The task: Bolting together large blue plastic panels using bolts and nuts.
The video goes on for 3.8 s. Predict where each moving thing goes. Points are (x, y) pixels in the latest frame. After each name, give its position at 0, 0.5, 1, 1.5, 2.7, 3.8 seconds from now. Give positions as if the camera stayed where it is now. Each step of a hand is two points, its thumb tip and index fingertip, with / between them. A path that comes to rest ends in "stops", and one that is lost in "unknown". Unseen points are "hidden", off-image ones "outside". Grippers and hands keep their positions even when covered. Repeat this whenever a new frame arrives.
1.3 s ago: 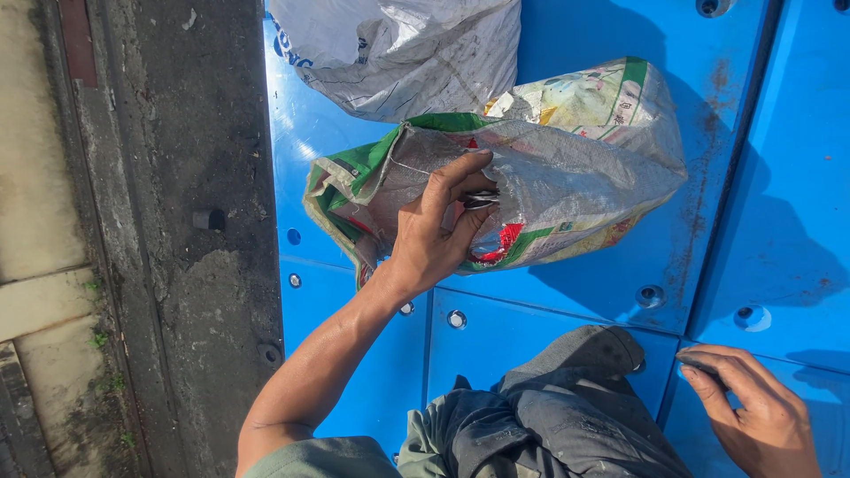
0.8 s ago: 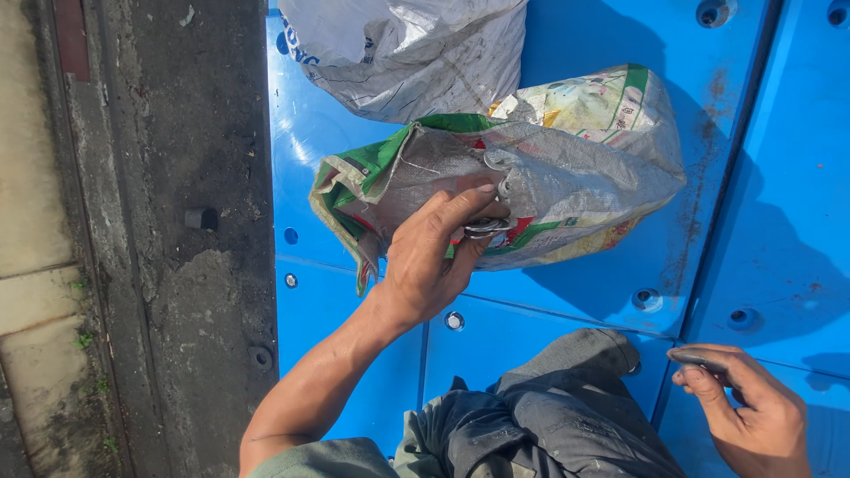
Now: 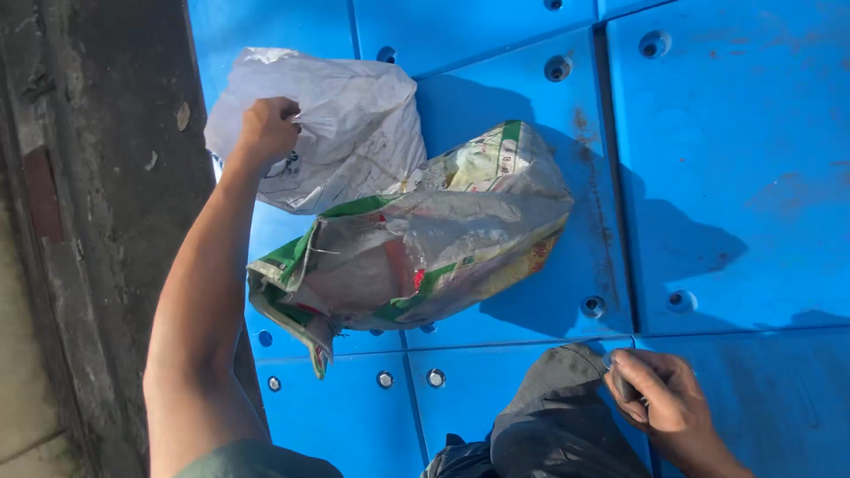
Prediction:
stack of metal washers: (622, 382) (683, 454) (673, 434) (686, 440) (741, 446) (733, 316)
handful of silver bolts: hidden hidden hidden hidden (583, 264) (649, 328)
white woven sack with blue lettering: (323, 130) (331, 105) (338, 103) (326, 108) (371, 115) (371, 115)
left hand: (295, 123)/(297, 108) (342, 151)/(354, 139) (331, 170)/(339, 151) (366, 156)/(375, 139) (576, 214)/(615, 245) (645, 286)/(675, 305)
right hand: (622, 354)/(639, 403) (657, 434)/outside (654, 412)/(649, 447) (667, 420)/(650, 448) (702, 424)/(702, 445) (705, 341)/(715, 322)

